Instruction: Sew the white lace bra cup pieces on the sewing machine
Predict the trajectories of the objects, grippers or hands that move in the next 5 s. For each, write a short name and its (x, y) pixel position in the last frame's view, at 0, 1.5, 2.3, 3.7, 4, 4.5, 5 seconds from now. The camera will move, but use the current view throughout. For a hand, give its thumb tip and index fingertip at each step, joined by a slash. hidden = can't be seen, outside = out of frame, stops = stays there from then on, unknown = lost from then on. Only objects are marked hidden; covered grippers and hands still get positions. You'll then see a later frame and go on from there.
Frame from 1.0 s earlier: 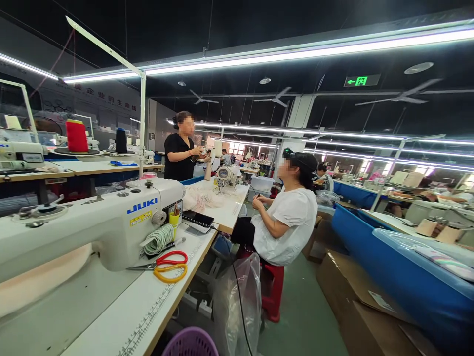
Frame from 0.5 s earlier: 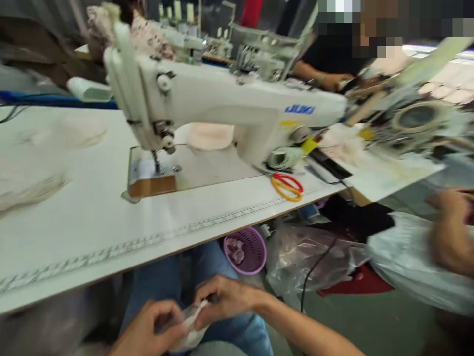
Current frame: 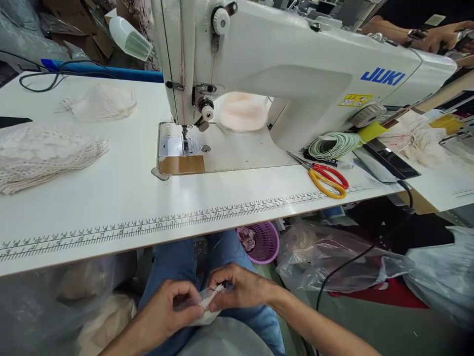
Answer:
white lace bra cup piece: (205, 306) (206, 317) (212, 317) (207, 319) (206, 318) (208, 321) (206, 310)
left hand: (203, 307)/(198, 316) (212, 325)/(204, 305) (215, 321)/(207, 318) (206, 321)/(203, 321) (211, 314)/(202, 318) (209, 331)/(205, 320) (199, 326)/(207, 309)
right hand: (208, 317)/(211, 303) (208, 324)/(211, 316) (217, 314)/(218, 308) (212, 312)/(215, 311) (211, 318)/(214, 312) (215, 320)/(217, 311) (220, 309)/(217, 290)

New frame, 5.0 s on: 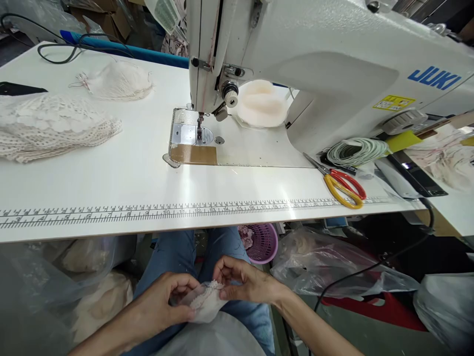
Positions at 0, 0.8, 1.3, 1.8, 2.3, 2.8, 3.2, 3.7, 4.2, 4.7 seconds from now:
white lace bra cup piece: (205, 302) (204, 303) (197, 302) (228, 272) (223, 295) (212, 289) (217, 291) (207, 293) (211, 299) (211, 301)
left hand: (197, 316)/(205, 301) (201, 313)/(203, 309) (195, 308)/(202, 281) (124, 112)/(128, 108) (236, 301)/(229, 273) (225, 273)/(214, 277) (223, 269)/(217, 277) (217, 274)/(203, 285) (222, 278)/(209, 287) (232, 284)/(215, 288)
right hand: (220, 303)/(217, 284) (216, 302)/(218, 289) (218, 303)/(223, 291) (235, 269)/(229, 249) (233, 285)/(225, 273) (226, 272)/(222, 281) (230, 277)/(229, 273) (219, 264)/(220, 268) (225, 266)/(226, 271) (261, 254)/(253, 256)

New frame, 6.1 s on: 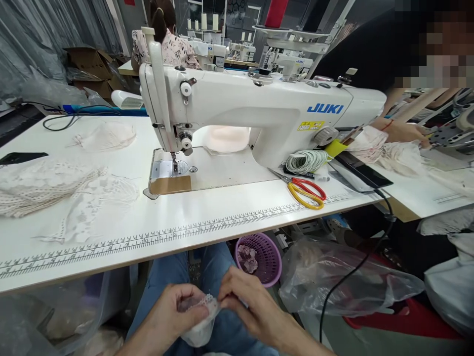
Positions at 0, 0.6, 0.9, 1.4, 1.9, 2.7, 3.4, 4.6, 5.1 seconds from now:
white lace bra cup piece: (200, 321) (198, 321) (202, 322) (204, 332) (198, 330) (203, 322) (208, 322) (202, 316) (201, 318)
left hand: (216, 306)/(207, 313) (212, 304)/(207, 312) (218, 308)/(209, 316) (217, 320)/(210, 317) (212, 313)/(207, 319) (206, 314)/(195, 329) (194, 332)/(187, 333) (206, 310)/(194, 320) (201, 315)/(194, 321)
right hand: (226, 293)/(223, 300) (243, 269)/(242, 279) (214, 301)/(215, 297) (226, 288)/(227, 300) (245, 263)/(246, 275) (209, 320)/(213, 313) (209, 310)/(215, 313) (206, 303)/(208, 310) (203, 308)/(206, 309)

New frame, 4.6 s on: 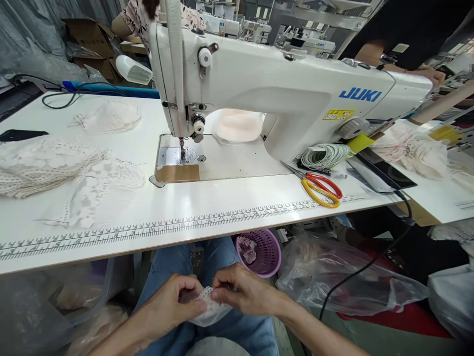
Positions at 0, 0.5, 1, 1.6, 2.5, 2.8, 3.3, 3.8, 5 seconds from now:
white lace bra cup piece: (208, 308) (206, 308) (209, 305) (187, 303) (173, 177) (174, 176) (177, 171) (180, 166) (180, 161)
left hand: (212, 302)/(199, 310) (207, 307)/(199, 310) (206, 300)/(199, 301) (185, 289)/(175, 299) (177, 166)/(178, 165) (177, 165)/(174, 163) (162, 145)/(172, 149) unknown
right hand: (212, 295)/(214, 301) (209, 299)/(211, 300) (212, 293)/(215, 298) (201, 286)/(206, 292) (199, 162)/(191, 166) (197, 165)/(193, 170) (192, 166)/(187, 168) (193, 163)/(187, 164) (190, 168)/(186, 156)

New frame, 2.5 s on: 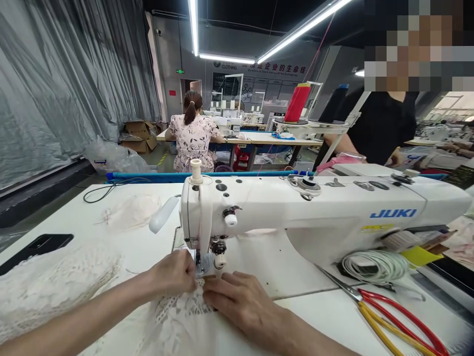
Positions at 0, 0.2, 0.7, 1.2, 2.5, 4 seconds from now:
white lace bra cup piece: (181, 318) (183, 314) (188, 303) (192, 294) (192, 282) (142, 332)
left hand: (188, 287)/(189, 288) (188, 286)/(185, 286) (174, 258)/(184, 259) unknown
right hand: (215, 295)/(206, 298) (213, 297)/(207, 301) (207, 297)/(200, 295) (207, 289)/(200, 288) (203, 294)/(199, 272) unknown

